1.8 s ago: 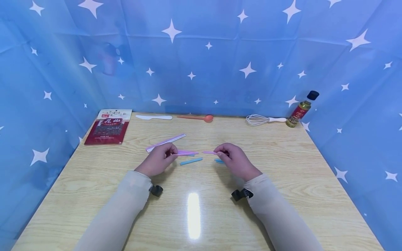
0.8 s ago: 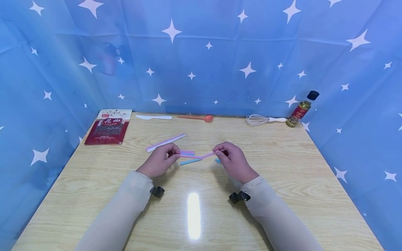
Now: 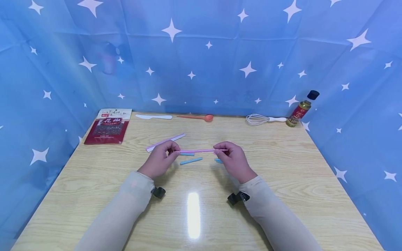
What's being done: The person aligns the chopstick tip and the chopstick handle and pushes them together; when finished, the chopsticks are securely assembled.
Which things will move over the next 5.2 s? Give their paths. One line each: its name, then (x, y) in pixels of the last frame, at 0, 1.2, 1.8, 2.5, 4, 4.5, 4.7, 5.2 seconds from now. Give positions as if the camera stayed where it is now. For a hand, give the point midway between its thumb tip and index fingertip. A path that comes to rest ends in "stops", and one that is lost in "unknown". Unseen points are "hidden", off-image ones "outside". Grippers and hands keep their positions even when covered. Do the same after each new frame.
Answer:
pink chopstick handle: (190, 151) (189, 151) (153, 138) (156, 142) stops
pink chopstick tip: (214, 150) (212, 153) (173, 131) (175, 136) stops
left hand: (184, 152) (182, 151) (150, 140) (150, 143) (188, 163) (188, 166) stops
right hand: (219, 149) (219, 154) (221, 152) (220, 153) (231, 163) (231, 164) (231, 165) (228, 168)

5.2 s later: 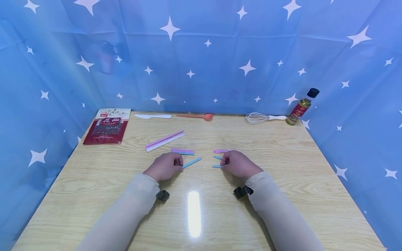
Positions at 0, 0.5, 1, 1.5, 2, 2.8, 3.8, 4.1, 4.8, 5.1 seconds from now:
blue chopstick handle: (192, 162) (192, 166) (193, 157) (193, 157) (193, 154) (192, 156) (161, 147) stops
blue chopstick tip: (219, 167) (216, 162) (213, 157) (214, 157) (214, 154) (213, 155) (180, 139) stops
left hand: (187, 168) (185, 166) (187, 159) (187, 158) (188, 156) (188, 157) (159, 149) (157, 152) (179, 154) (180, 157)
right hand: (228, 168) (223, 163) (221, 157) (220, 156) (220, 155) (220, 156) (221, 150) (222, 150) (229, 162) (229, 163)

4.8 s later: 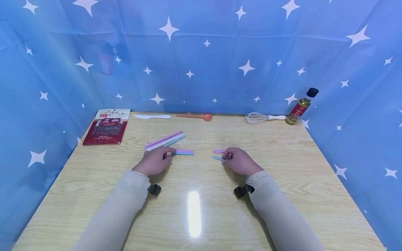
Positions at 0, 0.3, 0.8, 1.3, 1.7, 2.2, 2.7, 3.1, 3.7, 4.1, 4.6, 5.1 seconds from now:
blue chopstick handle: (183, 154) (183, 154) (179, 162) (187, 156) (188, 157) (189, 158) (190, 159) (175, 147) (162, 150) (160, 149) stops
blue chopstick tip: (220, 159) (220, 161) (217, 164) (211, 157) (211, 156) (211, 158) (211, 159) (195, 141) (179, 140) stops
left hand: (178, 154) (180, 157) (175, 163) (183, 158) (184, 159) (186, 160) (186, 160) (171, 150) (159, 155) (156, 155) (175, 153) (180, 157)
right hand: (228, 162) (228, 163) (225, 164) (217, 157) (217, 158) (216, 159) (215, 160) (219, 150) (218, 152) (218, 152) (227, 154) (227, 155)

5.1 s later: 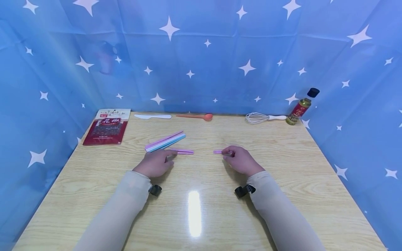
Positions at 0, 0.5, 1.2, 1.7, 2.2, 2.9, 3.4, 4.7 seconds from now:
pink chopstick handle: (184, 153) (180, 161) (189, 157) (190, 158) (190, 159) (189, 158) (166, 151) (163, 148)
pink chopstick tip: (222, 153) (225, 161) (213, 158) (212, 158) (212, 159) (211, 157) (184, 143) (178, 141)
pink chopstick tip: (221, 151) (221, 151) (221, 151) (221, 151) (221, 151) (221, 151) (221, 151) (225, 161)
left hand: (180, 157) (175, 164) (183, 158) (184, 159) (187, 160) (184, 158) (163, 152) (177, 156)
right hand: (228, 155) (230, 161) (219, 158) (217, 159) (217, 161) (217, 159) (222, 152) (231, 161)

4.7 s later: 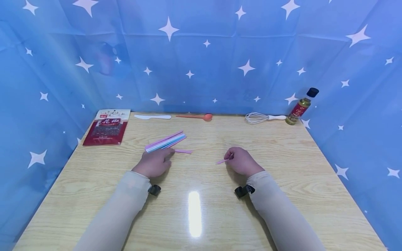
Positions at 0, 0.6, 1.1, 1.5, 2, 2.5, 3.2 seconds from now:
pink chopstick handle: (181, 151) (178, 161) (187, 159) (189, 159) stops
pink chopstick tip: (224, 161) (215, 169) (211, 158) stops
left hand: (177, 156) (174, 163) (182, 160) (183, 160) (184, 159) (185, 160) (186, 162)
right hand: (231, 161) (223, 169) (217, 160) stops

